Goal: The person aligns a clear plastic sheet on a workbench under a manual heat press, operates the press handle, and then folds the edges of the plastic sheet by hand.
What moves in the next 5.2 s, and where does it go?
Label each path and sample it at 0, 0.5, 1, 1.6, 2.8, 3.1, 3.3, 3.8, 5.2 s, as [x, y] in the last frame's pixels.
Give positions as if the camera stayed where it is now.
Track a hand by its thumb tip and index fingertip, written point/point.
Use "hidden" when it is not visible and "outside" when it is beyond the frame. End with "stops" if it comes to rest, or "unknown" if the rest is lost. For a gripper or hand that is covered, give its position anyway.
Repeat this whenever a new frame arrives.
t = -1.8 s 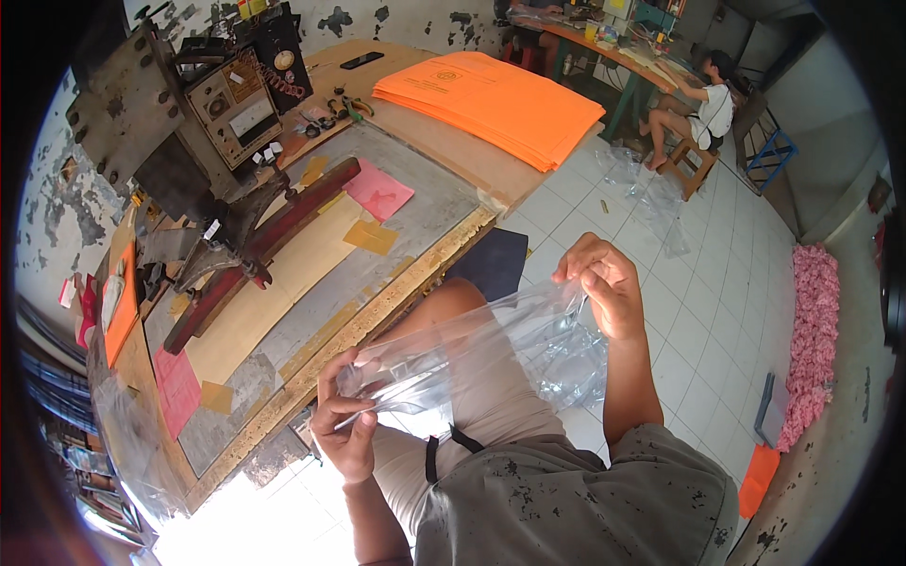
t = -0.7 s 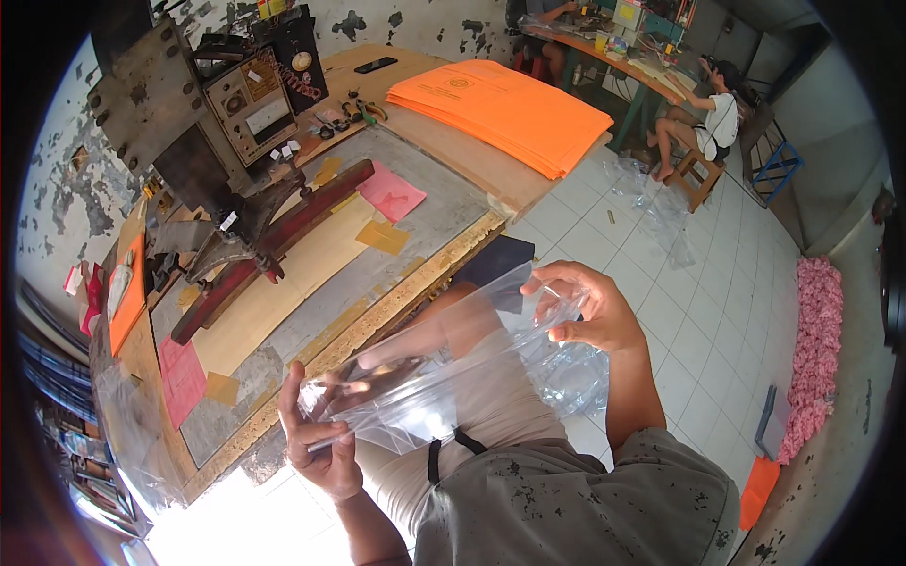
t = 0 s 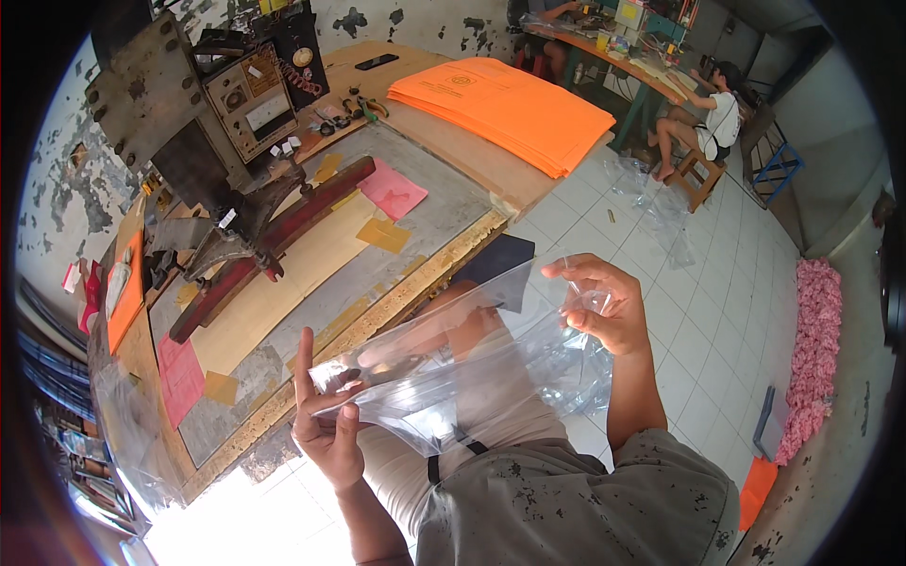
clear plastic bag: [460, 371] [471, 357] [618, 302] [595, 359] hidden hidden hidden hidden hidden
clear plastic bag: hidden hidden hidden hidden [473, 399] [445, 432] [412, 438] [414, 416] [421, 404]
left hand: [349, 400]/[349, 394] [357, 397]/[352, 380] [276, 396]/[257, 379] [294, 402]/[274, 383] [489, 410]/[460, 379] [424, 427]/[407, 424] [380, 429]/[374, 426] [369, 407]/[364, 406] [423, 421]/[400, 407]
right hand: [562, 319]/[559, 274] [590, 286]/[586, 260] [677, 266]/[683, 254] [630, 332]/[631, 329] [499, 408]/[483, 363] [456, 455]/[443, 420] [431, 456]/[422, 420] [412, 429]/[408, 389] [419, 406]/[415, 395]

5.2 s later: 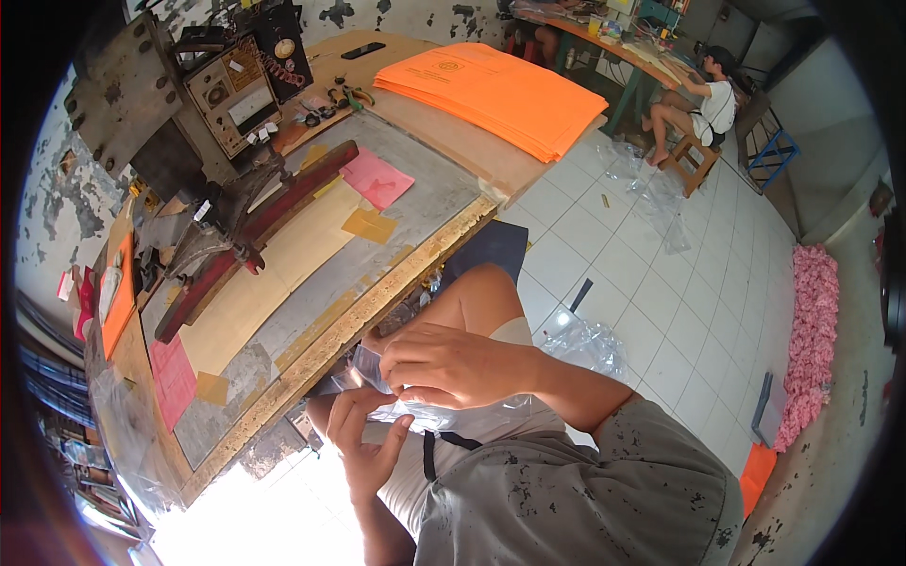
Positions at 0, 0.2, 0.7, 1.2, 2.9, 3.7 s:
clear plastic bag: [411, 399] [410, 400] [408, 407] [407, 406] [401, 374] [403, 380]
left hand: [414, 416]/[390, 402] [414, 418]/[391, 404] [417, 424]/[390, 415] [410, 425]/[389, 417] [412, 400]/[386, 379] [401, 380]/[395, 366]
right hand: [408, 401]/[404, 390] [410, 403]/[405, 392] [409, 410]/[405, 397] [408, 411]/[400, 397] [419, 389]/[408, 369] [409, 377]/[404, 355]

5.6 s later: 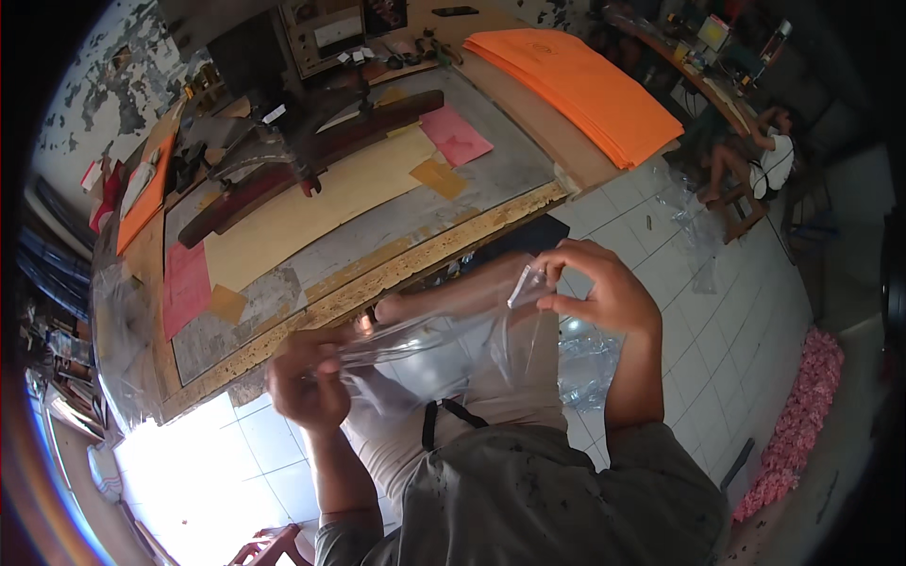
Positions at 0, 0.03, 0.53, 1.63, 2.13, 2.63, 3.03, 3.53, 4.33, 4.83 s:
clear plastic bag: [439, 347] [434, 329] [403, 250] [518, 321] [514, 316] [503, 320] [493, 321] [504, 358] [513, 363] [449, 403]
left hand: [356, 352]/[334, 348] [331, 354]/[314, 347] [234, 335]/[245, 325] [433, 320]/[407, 281] [430, 322]/[414, 289] [405, 326]/[397, 296] [394, 327]/[388, 300] [476, 419]/[446, 269] [488, 406]/[464, 298] [450, 453]/[429, 384]
right hand: [545, 311]/[539, 272] [550, 299]/[547, 262] [511, 325]/[489, 307] [532, 302]/[421, 283] [520, 298]/[433, 273] [605, 257]/[566, 201] [602, 282]/[556, 232] [518, 382]/[441, 344] [497, 377]/[484, 295] [473, 424]/[409, 393]

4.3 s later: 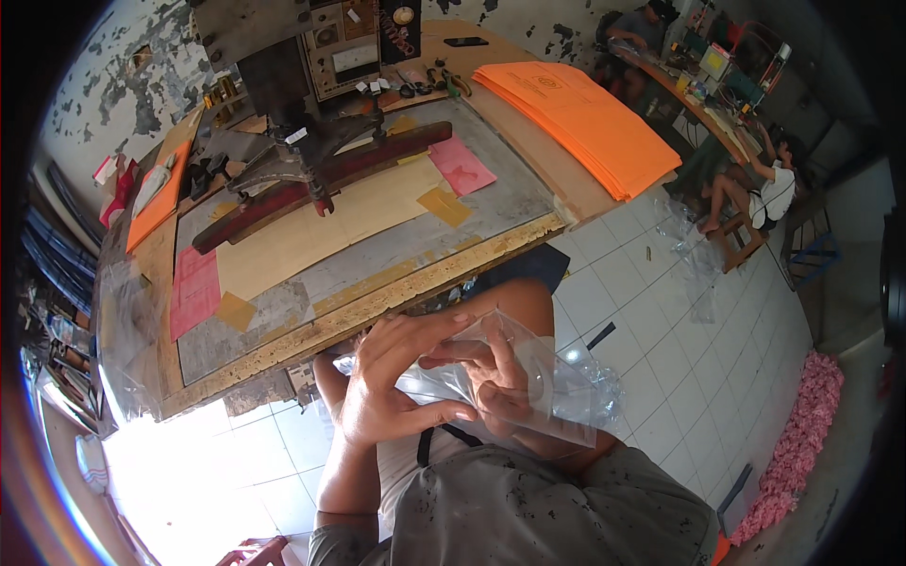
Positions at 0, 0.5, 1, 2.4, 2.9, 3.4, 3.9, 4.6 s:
clear plastic bag: [503, 379] [443, 416] [399, 457] [397, 429] [372, 412] [353, 393] [373, 374] [400, 352]
left hand: [478, 419]/[459, 319] [442, 461]/[424, 394] [420, 511]/[384, 453] [378, 468]/[350, 440] [336, 409]/[312, 389] [338, 381]/[316, 357] [378, 385]/[351, 347] [317, 379]/[290, 344]
right hand: [488, 393]/[478, 317] [465, 438]/[405, 407] [429, 430]/[374, 406] [437, 424]/[393, 405] [408, 418]/[366, 418] [515, 379]/[510, 377] [407, 375]/[404, 357] [510, 322]/[477, 331]

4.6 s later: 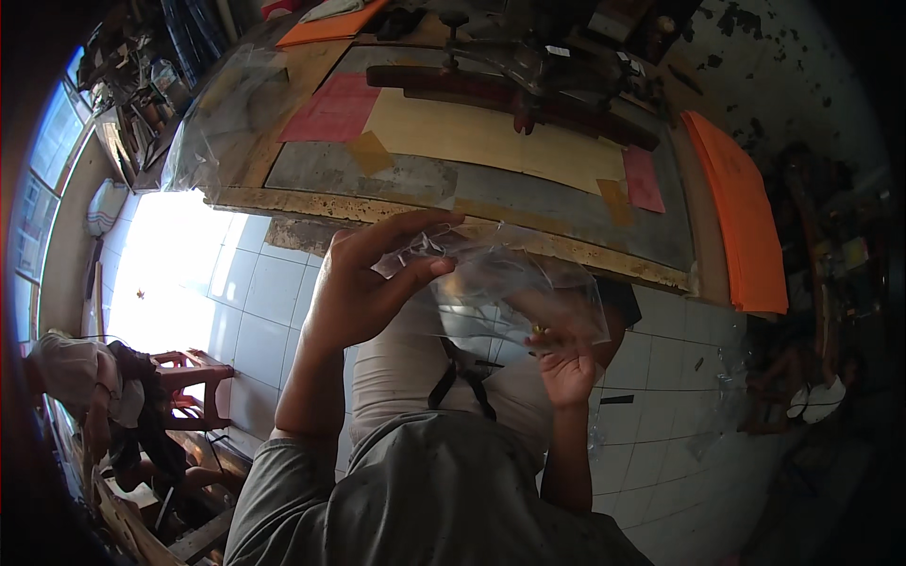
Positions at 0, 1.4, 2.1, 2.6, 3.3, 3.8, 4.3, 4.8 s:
clear plastic bag: [512, 294] [546, 356] [514, 334] [510, 329] [507, 336] [493, 313] [489, 287] [498, 282]
left hand: [449, 266]/[446, 215] [532, 357]/[545, 292] [487, 271]/[494, 246] [528, 303]/[531, 279] [514, 280]/[521, 250] [427, 253]/[421, 239] [411, 220]/[413, 208] [104, 311]/[72, 348]
right hand: [598, 337]/[568, 323] [528, 361]/[484, 322] [549, 388]/[521, 377] [534, 329]/[562, 279] [538, 298]/[543, 279] [607, 253]/[601, 238] [604, 220]/[595, 212] [595, 222]/[589, 218]

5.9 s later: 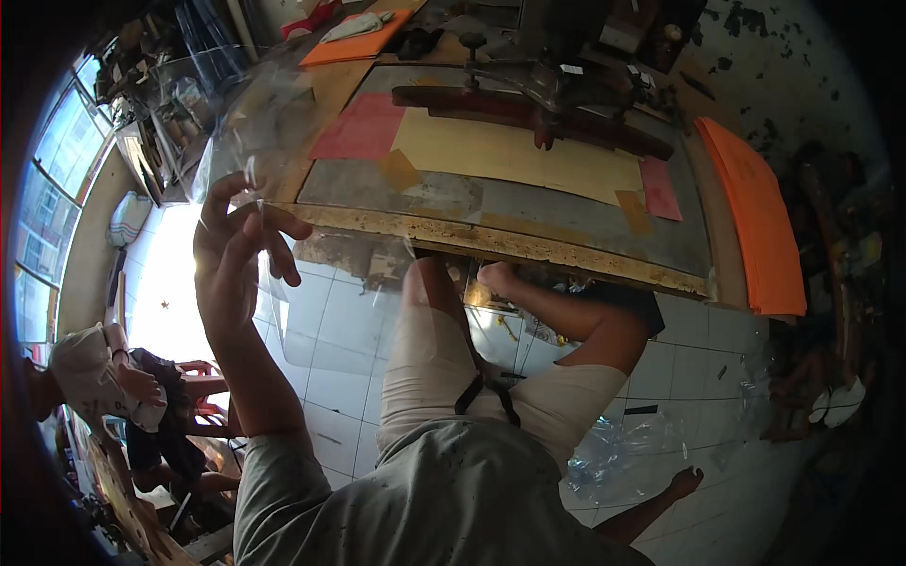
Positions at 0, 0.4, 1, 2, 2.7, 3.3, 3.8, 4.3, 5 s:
clear plastic bag: [269, 198] [423, 234] [571, 161] [619, 38] [570, 20] [302, 103] [256, 133] [263, 121] [285, 116]
left hand: [255, 215]/[265, 174] [378, 198]/[397, 142] [476, 63]/[477, 63] outside outside [142, 91]/[135, 80] [143, 184]/[140, 157] [132, 153]/[146, 141] [145, 122]/[162, 107]
right hand: [683, 456]/[689, 461] [608, 318]/[610, 247] [702, 111]/[686, 109] [763, 34]/[752, 32] outside outside [405, 19]/[396, 4] outside outside

